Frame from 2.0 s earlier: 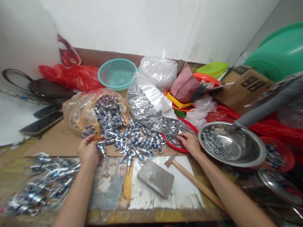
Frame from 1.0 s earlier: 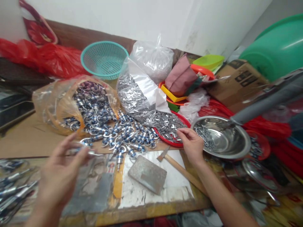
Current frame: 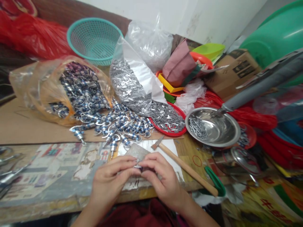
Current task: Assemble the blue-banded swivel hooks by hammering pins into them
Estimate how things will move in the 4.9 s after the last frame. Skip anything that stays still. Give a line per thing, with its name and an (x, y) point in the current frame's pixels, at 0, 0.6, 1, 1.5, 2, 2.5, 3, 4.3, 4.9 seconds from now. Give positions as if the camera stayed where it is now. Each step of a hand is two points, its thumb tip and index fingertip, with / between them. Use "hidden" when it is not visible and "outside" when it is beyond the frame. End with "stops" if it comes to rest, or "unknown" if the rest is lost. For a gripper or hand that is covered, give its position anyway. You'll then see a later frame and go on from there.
wooden-handled hammer: (185, 166) (185, 166) (185, 166) (185, 166) (185, 166) (185, 166) (185, 166) (179, 163) (183, 192)
blue-banded swivel hook: (140, 167) (142, 180) stops
left hand: (134, 165)/(138, 167) (133, 180)/(139, 183) (142, 186)/(140, 174) (140, 179)/(139, 165) (142, 179)/(126, 156) stops
right hand: (143, 172)/(138, 167) (152, 188)/(141, 189) (145, 185)/(144, 183) (170, 125)/(167, 124) (164, 137)/(161, 137) (145, 158)/(139, 156) (149, 162)/(141, 163) (171, 158)/(169, 148) (175, 188)/(159, 173)

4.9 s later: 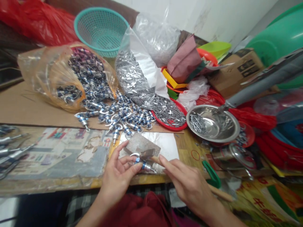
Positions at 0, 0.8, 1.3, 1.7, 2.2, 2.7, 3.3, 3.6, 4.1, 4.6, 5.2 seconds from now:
wooden-handled hammer: (182, 174) (188, 164) stops
blue-banded swivel hook: (143, 164) (141, 161) (143, 153) (145, 151) (143, 150) (145, 154) (142, 155) (142, 159) (143, 156) (143, 156) (143, 158)
left hand: (143, 162)/(127, 142) (140, 157)/(135, 141) (141, 151)/(140, 147) (140, 152)/(143, 149) (141, 151)/(144, 145) (141, 151)/(143, 151) (142, 150)/(142, 151) (141, 153)/(141, 145) (143, 150)/(135, 136) (140, 152)/(131, 134) (139, 158)/(134, 135)
right hand: (174, 173)/(160, 158) (148, 165)/(150, 141) (168, 124)/(167, 117) (172, 115)/(170, 115) (149, 148)/(147, 139) (147, 159)/(150, 147) (148, 161)/(142, 156) (148, 162)/(142, 158) (173, 116)/(170, 114) (161, 128)/(158, 129) (145, 157)/(143, 160)

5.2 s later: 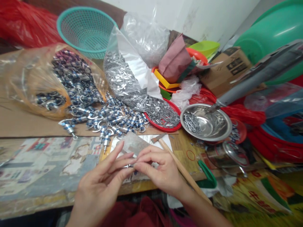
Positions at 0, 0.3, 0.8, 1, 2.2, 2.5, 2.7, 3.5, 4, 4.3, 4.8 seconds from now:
blue-banded swivel hook: (133, 168) (134, 168) (135, 168) (135, 168) (134, 171) (133, 172) (135, 172) (135, 169) (135, 162) stops
left hand: (130, 167)/(123, 142) (128, 165)/(113, 137) (129, 162)/(122, 136) (127, 162)/(121, 137) (125, 166)/(116, 143) (125, 167)/(117, 142) (128, 165)/(120, 139) (135, 174)/(125, 146) (137, 165)/(122, 150) stops
right hand: (135, 166)/(133, 169) (140, 168)/(133, 170) (140, 165)/(136, 169) (141, 166)/(136, 171) (140, 169)/(133, 171) (140, 169)/(134, 171) (140, 170)/(135, 172) (136, 162)/(137, 167) (164, 122)/(161, 119) (156, 127)/(154, 125) (143, 156)/(134, 159)

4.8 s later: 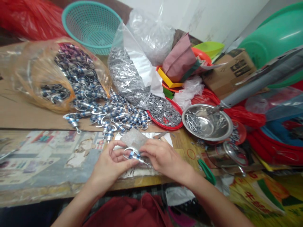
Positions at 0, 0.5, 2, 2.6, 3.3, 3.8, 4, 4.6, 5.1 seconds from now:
wooden-handled hammer: (163, 136) hidden (175, 171) (182, 164) stops
left hand: (138, 159)/(125, 147) (139, 159)/(125, 147) (139, 158)/(127, 146) (134, 155)/(136, 153) (135, 159)/(133, 145) (134, 156)/(136, 155) (135, 155)/(137, 155) (139, 157)/(128, 145) (137, 157)/(124, 145)
right hand: (145, 152)/(137, 154) (136, 152)/(134, 153) (170, 170)/(165, 153) (164, 116)/(161, 114) (146, 156)/(136, 159) (144, 167)/(138, 158) (149, 169)/(138, 165) (166, 120)/(162, 119) (167, 117)/(164, 118)

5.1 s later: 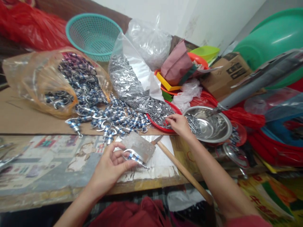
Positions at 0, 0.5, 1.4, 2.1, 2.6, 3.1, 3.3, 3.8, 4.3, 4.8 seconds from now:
wooden-handled hammer: (180, 166) (180, 166) (178, 159) (172, 162) (177, 160) stops
blue-banded swivel hook: (134, 158) (133, 158) (134, 158) (131, 161) (23, 140) stops
blue-banded swivel hook: (74, 126) (74, 126) (74, 126) (74, 126) (73, 126) (93, 126) (129, 145) (137, 149) stops
left hand: (137, 161)/(124, 149) (137, 161)/(124, 149) (136, 161)/(123, 150) (130, 162)/(117, 148) (81, 129)/(68, 116) (101, 129)/(93, 115) (133, 144)/(130, 131) (138, 152)/(138, 141) (138, 154)/(136, 150) (134, 148)/(134, 151)
right hand: (167, 120)/(164, 120) (138, 153)/(132, 156) (171, 156)/(169, 149) (166, 159)/(161, 145) (168, 127)/(167, 123) (167, 118)/(166, 118) (169, 119)/(166, 121) (146, 144)/(140, 146) (145, 154)/(134, 155) (146, 161)/(136, 160)

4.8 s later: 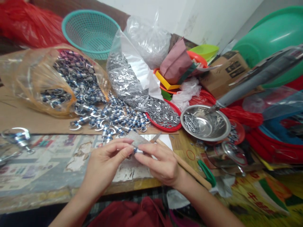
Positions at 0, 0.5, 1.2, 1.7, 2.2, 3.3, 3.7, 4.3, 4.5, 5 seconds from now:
wooden-handled hammer: (182, 163) (182, 163) (182, 163) (179, 160) (176, 158) (176, 156) (178, 160) stops
blue-banded swivel hook: (135, 150) (135, 152) (136, 159) (134, 158) (136, 159) (136, 158) (137, 156) (136, 152) (136, 152) (138, 155)
left hand: (133, 147)/(134, 150) (136, 154)/(128, 136) (136, 157)/(126, 140) (136, 157)/(125, 139) (136, 157)/(125, 139) (134, 156)/(134, 155) (134, 154)/(137, 153) (133, 153)/(132, 139) (134, 154)/(134, 141) (133, 154)/(134, 156)
right hand: (146, 160)/(136, 159) (139, 156)/(136, 153) (165, 119)/(162, 116) (135, 155)/(132, 155) (164, 148)/(164, 141) (161, 140)/(157, 136) (165, 120)/(160, 118) (140, 149)/(136, 149) (143, 151)/(136, 154) (146, 161)/(138, 160)

